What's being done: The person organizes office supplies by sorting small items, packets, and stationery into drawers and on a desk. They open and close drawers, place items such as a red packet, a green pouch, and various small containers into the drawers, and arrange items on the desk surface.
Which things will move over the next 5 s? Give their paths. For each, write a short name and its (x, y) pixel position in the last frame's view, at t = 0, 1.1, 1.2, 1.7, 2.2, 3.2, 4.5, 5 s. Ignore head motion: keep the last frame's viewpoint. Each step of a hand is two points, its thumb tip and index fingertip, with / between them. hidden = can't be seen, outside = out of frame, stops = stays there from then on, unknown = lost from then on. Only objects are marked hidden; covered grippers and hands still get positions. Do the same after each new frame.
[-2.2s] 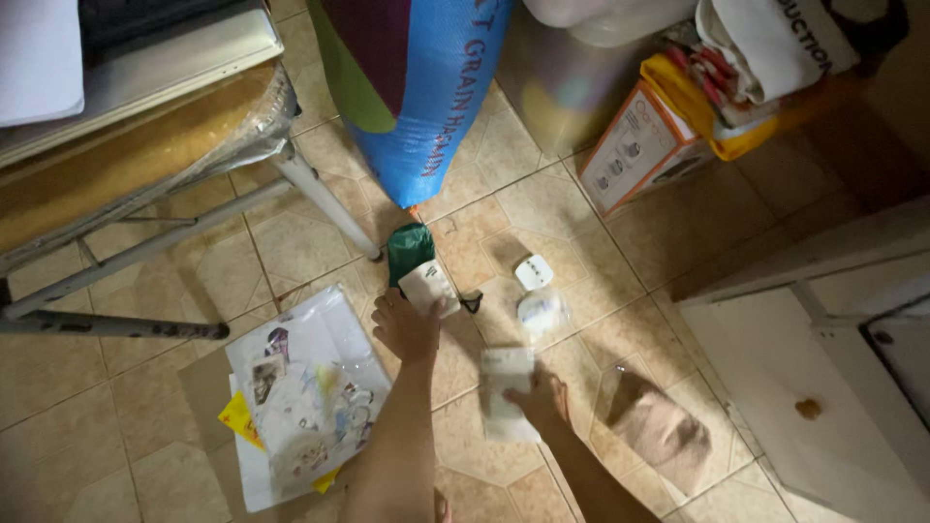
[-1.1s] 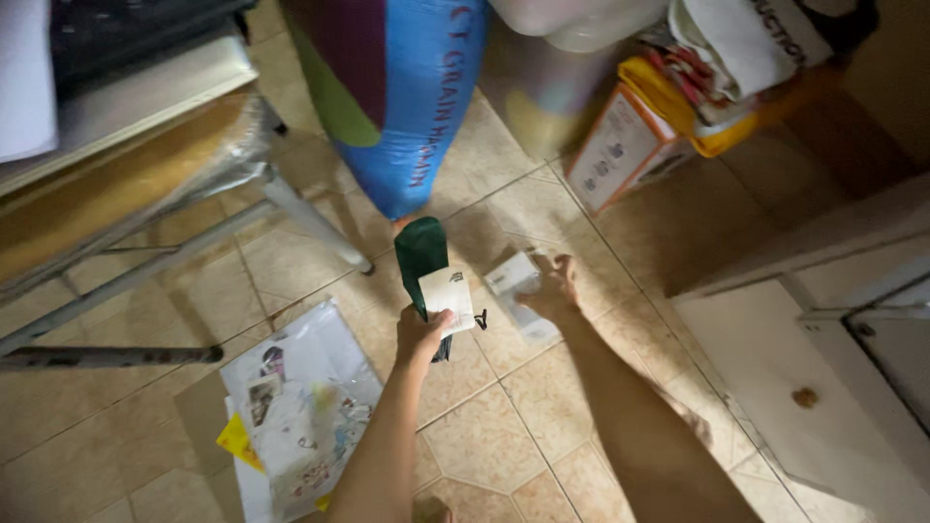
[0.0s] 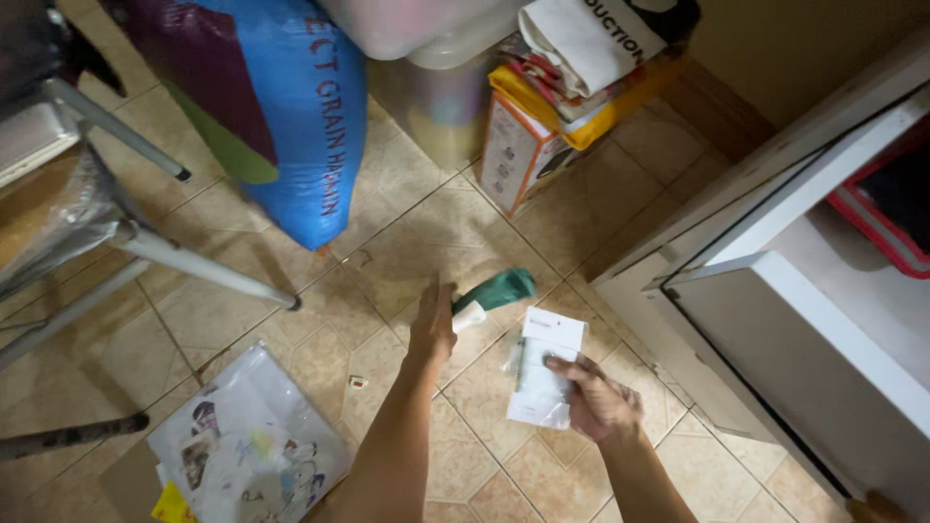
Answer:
green and white drawstring pouches: (487, 298) outside outside (860, 263) outside outside outside outside
clear ribbon packet with white header: (546, 368) outside outside outside outside outside stops
left hand: (445, 320)/(455, 288) outside outside (802, 260)/(817, 227) (921, 191)/(910, 130) outside outside outside
right hand: (555, 367)/(546, 351) outside outside outside outside/(906, 319) outside outside outside

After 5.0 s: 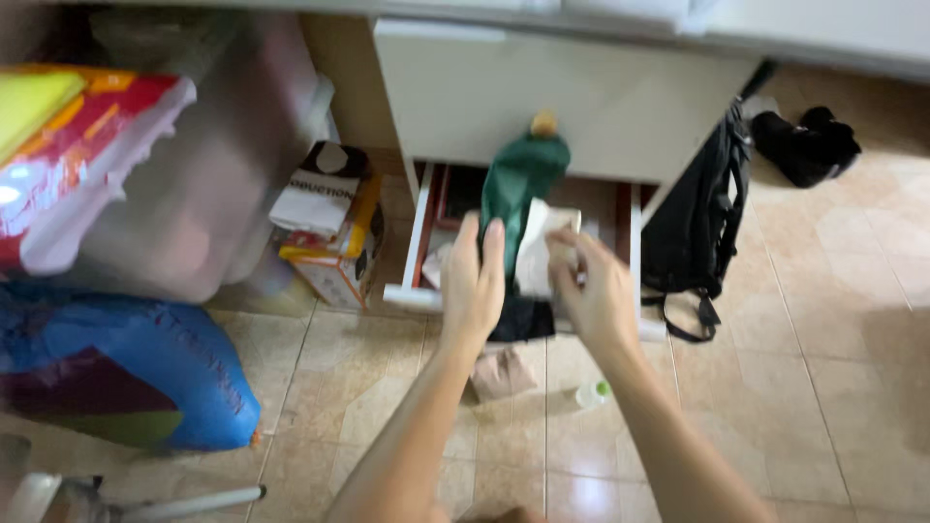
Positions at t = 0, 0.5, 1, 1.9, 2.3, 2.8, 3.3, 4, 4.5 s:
green and white drawstring pouches: (526, 232) (533, 229) (553, 228) (509, 215) (495, 228) (514, 233) (561, 241) (551, 242) (532, 233)
left hand: (496, 227)/(497, 228) (499, 215)/(503, 206) (522, 223)/(512, 192) (464, 187)/(480, 199) (461, 173)/(461, 192) (497, 219)/(483, 226) (500, 218)/(474, 215) (466, 213)/(468, 216) (456, 207)/(459, 207)
right hand: (555, 269)/(559, 236) (551, 229)/(544, 219) (577, 231)/(568, 239) (513, 189)/(525, 176) (499, 221)/(506, 205) (505, 232)/(523, 213) (576, 234)/(579, 228) (577, 232)/(582, 218) (547, 217)/(568, 203)

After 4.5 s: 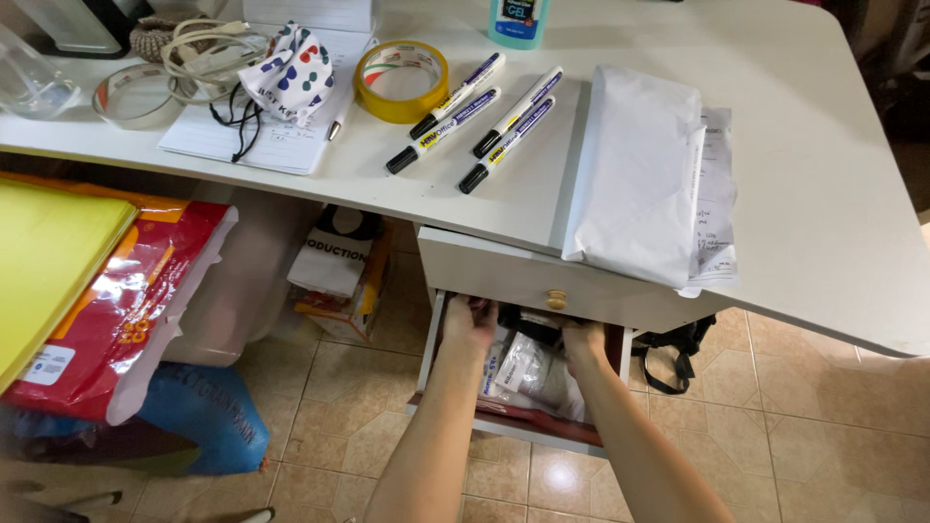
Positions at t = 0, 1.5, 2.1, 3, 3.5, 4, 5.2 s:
green and white drawstring pouches: (541, 323) (527, 452) (541, 349) (607, 392) (588, 363) (579, 358) (533, 373)
white middle drawer with wooden knob: (520, 375) (531, 363) (532, 326) stops
white bottom drawer with wooden knob: hidden hidden (512, 354) (517, 366) (513, 386) stops
left hand: (470, 284)/(472, 284) (482, 397)/(487, 377) (490, 322)/(438, 308) (511, 428)/(521, 404) (507, 457)/(511, 420) (531, 369)/(534, 350) (514, 395)/(518, 391)
right hand: (556, 312)/(576, 296) (561, 461)/(545, 445) (568, 363)/(557, 346) (625, 389)/(620, 370) (607, 368)/(599, 349) (604, 364)/(594, 348) (553, 370)/(534, 354)

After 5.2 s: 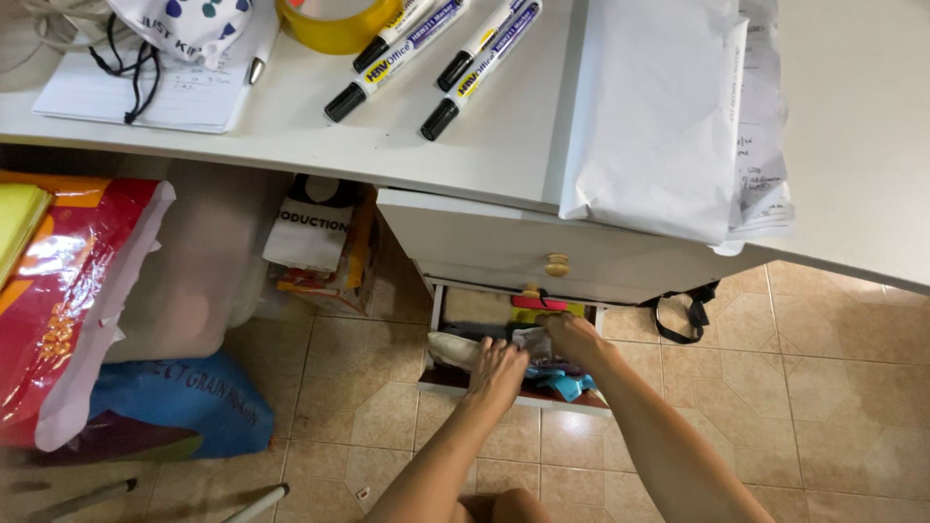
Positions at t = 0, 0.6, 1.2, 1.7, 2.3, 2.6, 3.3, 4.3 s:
green and white drawstring pouches: (535, 340) (546, 325) (535, 340) (530, 339) (536, 331) hidden hidden (532, 335)
left hand: (515, 365)/(519, 361) (527, 367)/(526, 366) (513, 372)/(516, 355) (511, 367)/(514, 354) (530, 351)/(518, 303) (478, 345)/(483, 310) (481, 344)/(477, 311) (480, 358)/(500, 335)
right hand: (556, 336)/(535, 319) (575, 330)/(558, 317) (561, 339)/(550, 333) (557, 348)/(540, 336) (562, 339)/(559, 334) (553, 347)/(547, 330) (567, 335)/(556, 321) (565, 339)/(549, 317)

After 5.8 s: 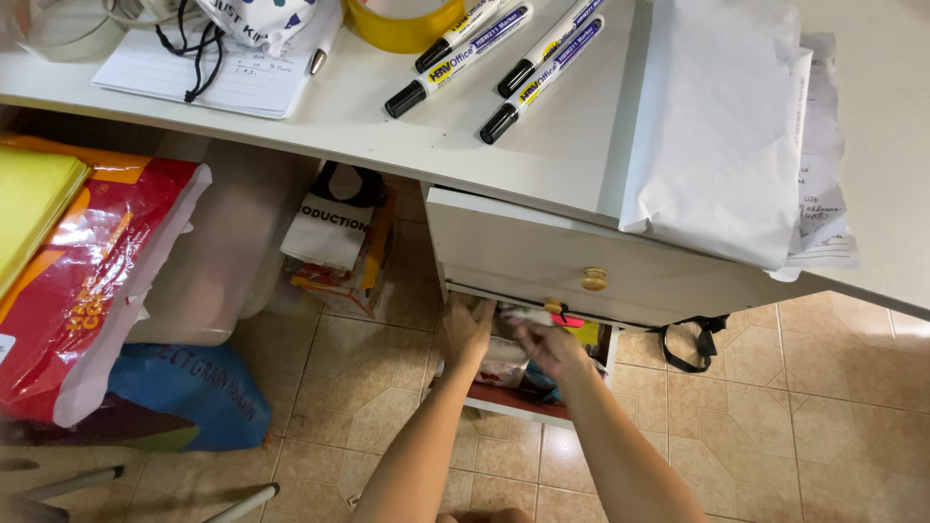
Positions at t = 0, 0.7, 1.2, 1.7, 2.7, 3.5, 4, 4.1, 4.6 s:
green and white drawstring pouches: (516, 320) (501, 322) (501, 321) (494, 317) (494, 317) hidden hidden hidden hidden
white middle drawer with wooden knob: (551, 305) (551, 305) (551, 305) (551, 305) (551, 305) (551, 305) (551, 305) (555, 303) (560, 327)
white bottom drawer with wooden knob: (526, 363) (526, 363) (526, 363) (526, 363) (526, 363) (537, 327) (537, 327) (543, 327) hidden
left hand: (494, 304)/(469, 303) (485, 305)/(482, 298) (493, 318)/(478, 306) (484, 347)/(497, 329) (503, 366)/(502, 362) (483, 362)/(489, 343) (513, 332)/(519, 307) (535, 331)/(537, 309) (532, 390)/(542, 365)
right hand: (533, 321)/(527, 316) (526, 324)/(523, 321) (537, 342)/(539, 332) (573, 364)/(579, 345) (595, 400)/(587, 382) (547, 370)/(543, 351) (554, 346)/(553, 323) (566, 337)/(565, 316) (570, 393)/(557, 365)

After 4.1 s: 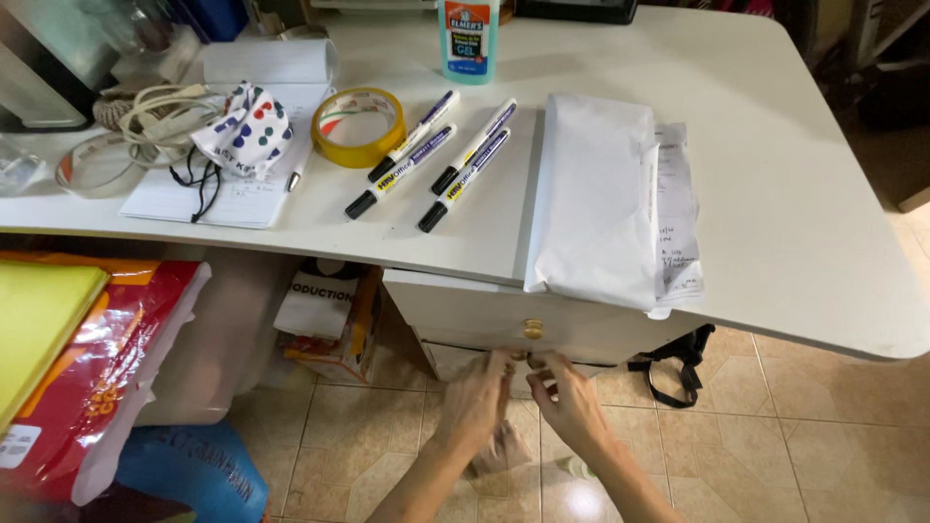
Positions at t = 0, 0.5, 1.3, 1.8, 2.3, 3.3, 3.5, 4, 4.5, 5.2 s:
clear ribbon packet with white header: hidden (571, 367) (530, 402) (569, 381) (551, 405) hidden hidden hidden hidden hidden
small white roll in clear wrapper: hidden hidden (479, 408) (492, 404) (535, 364) hidden hidden hidden hidden hidden
white middle drawer with wooden knob: (520, 353) (523, 373) (514, 413) (516, 414) (516, 414) (516, 414) (516, 414) (516, 414) hidden hidden
white top drawer with wooden knob: (533, 320) (533, 320) (533, 320) (533, 320) (533, 320) (540, 379) (540, 391) stops
left hand: (502, 380)/(502, 359) (503, 434)/(510, 410) (497, 517)/(504, 481) (510, 416)/(503, 387) (513, 339)/(511, 333) (506, 463)/(495, 427) (504, 471)/(489, 435) (498, 478)/(505, 463) (448, 487)/(458, 466) (455, 488)/(437, 451)
right hand: (532, 383)/(529, 363) (539, 435)/(525, 409) (538, 413)/(543, 358) (575, 372)/(596, 345) (557, 380)/(559, 355) (540, 493)/(522, 465) (537, 506)/(519, 471) (542, 503)/(526, 477) outside/(518, 495) (525, 392)/(513, 383)

